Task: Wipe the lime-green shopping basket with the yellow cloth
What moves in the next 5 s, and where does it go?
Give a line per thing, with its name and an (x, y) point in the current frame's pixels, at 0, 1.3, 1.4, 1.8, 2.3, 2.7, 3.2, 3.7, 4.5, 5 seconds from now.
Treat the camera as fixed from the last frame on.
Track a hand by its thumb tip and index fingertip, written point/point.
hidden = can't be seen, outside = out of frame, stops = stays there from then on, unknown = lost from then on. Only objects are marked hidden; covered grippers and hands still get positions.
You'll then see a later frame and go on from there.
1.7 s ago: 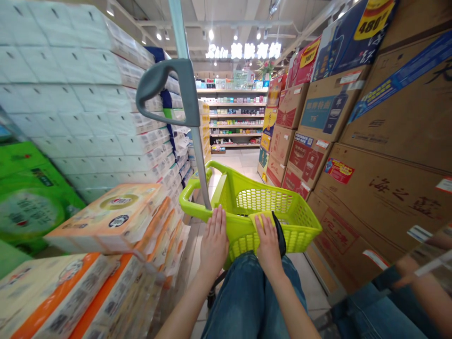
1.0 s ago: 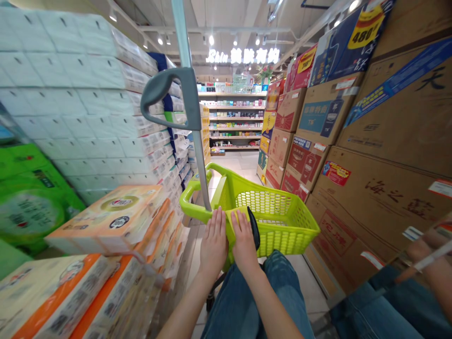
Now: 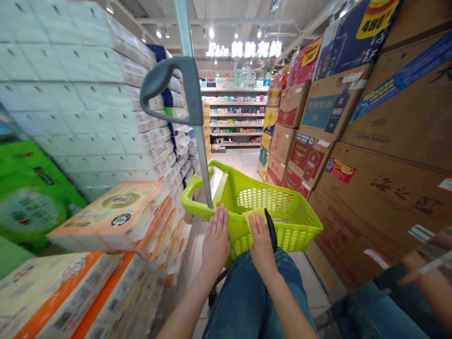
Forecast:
yellow cloth with black edge: (259, 222) (262, 222) (243, 218) (265, 223) (259, 223) (253, 220) (283, 229) (255, 221) (241, 217) (290, 229)
right hand: (260, 241)/(252, 214) (257, 239)/(253, 212) (242, 235)/(237, 209) (266, 241)/(256, 215) (255, 241)/(252, 213) (255, 240)/(245, 214) (275, 242)/(275, 215) (256, 241)/(247, 214) (237, 235)/(229, 209) (286, 244)/(283, 219)

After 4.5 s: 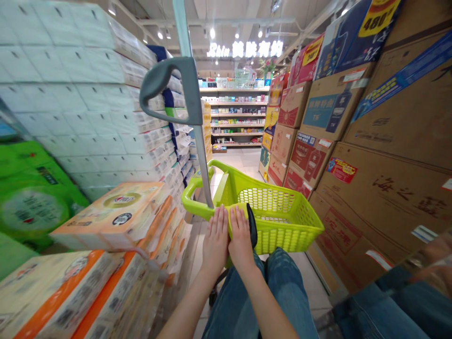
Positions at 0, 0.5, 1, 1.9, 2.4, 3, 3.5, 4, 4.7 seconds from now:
yellow cloth with black edge: (241, 217) (289, 229) (240, 217) (241, 217) (285, 226) (243, 217) (285, 228) (245, 219) (249, 222)
right hand: (236, 234)/(229, 209) (286, 244)/(283, 218) (236, 235)/(228, 208) (240, 238)/(232, 211) (282, 243)/(275, 217) (241, 238)/(232, 210) (281, 243)/(276, 216) (245, 241)/(236, 212) (246, 239)/(242, 212)

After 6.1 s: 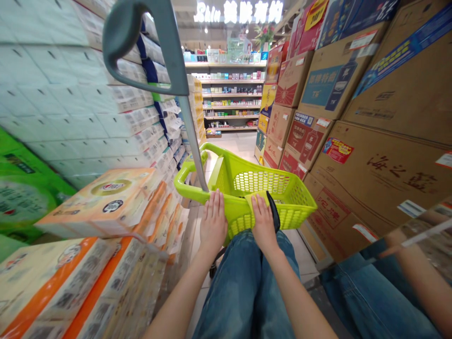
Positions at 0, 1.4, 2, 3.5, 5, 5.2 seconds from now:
yellow cloth with black edge: (262, 204) (262, 206) (283, 209) (243, 202) (260, 206) (236, 200)
right hand: (261, 221)/(253, 197) (255, 223)/(253, 197) (280, 226)/(272, 201) (244, 220)/(235, 196) (253, 221)/(250, 196) (233, 219)/(226, 194)

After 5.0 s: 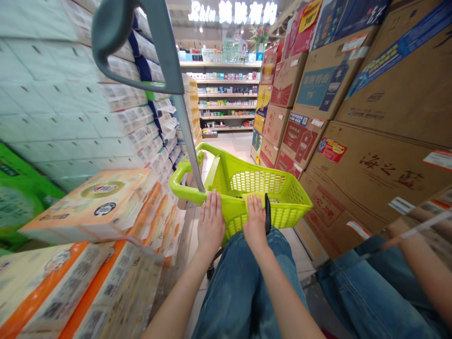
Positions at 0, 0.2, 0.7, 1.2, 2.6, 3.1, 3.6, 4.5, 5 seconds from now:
yellow cloth with black edge: (256, 205) (233, 200) (277, 208) (236, 201) (249, 204) (258, 204) (232, 200) (240, 203) (266, 207)
right hand: (250, 221)/(246, 196) (230, 219)/(223, 194) (272, 223)/(268, 199) (234, 220)/(225, 194) (246, 221)/(239, 195) (259, 222)/(249, 198) (231, 218)/(223, 194) (237, 221)/(232, 195) (263, 227)/(256, 201)

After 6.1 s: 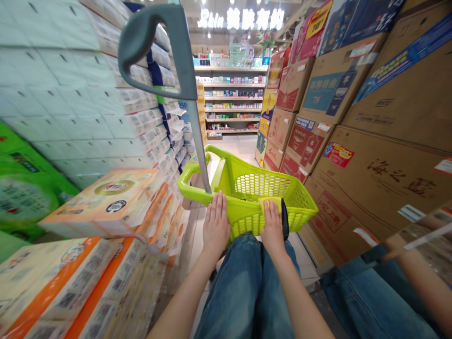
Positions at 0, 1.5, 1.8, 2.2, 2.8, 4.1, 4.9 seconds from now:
yellow cloth with black edge: (273, 210) (238, 202) (262, 206) (264, 208) (264, 207) (269, 209) (277, 209)
right hand: (269, 226)/(266, 200) (233, 218)/(227, 195) (261, 225)/(253, 200) (257, 224)/(255, 199) (263, 224)/(255, 200) (261, 223)/(258, 198) (273, 225)/(268, 202)

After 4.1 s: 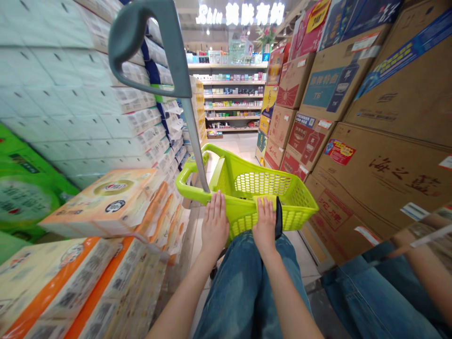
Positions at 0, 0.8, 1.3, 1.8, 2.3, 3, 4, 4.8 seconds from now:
yellow cloth with black edge: (268, 208) (276, 208) (239, 201) (278, 208) (242, 202) (262, 207) (246, 205) (269, 208)
right hand: (260, 222)/(257, 197) (272, 224)/(267, 201) (235, 219)/(227, 194) (273, 225)/(269, 201) (238, 220)/(230, 195) (255, 223)/(252, 197) (243, 222)/(237, 196) (263, 225)/(258, 200)

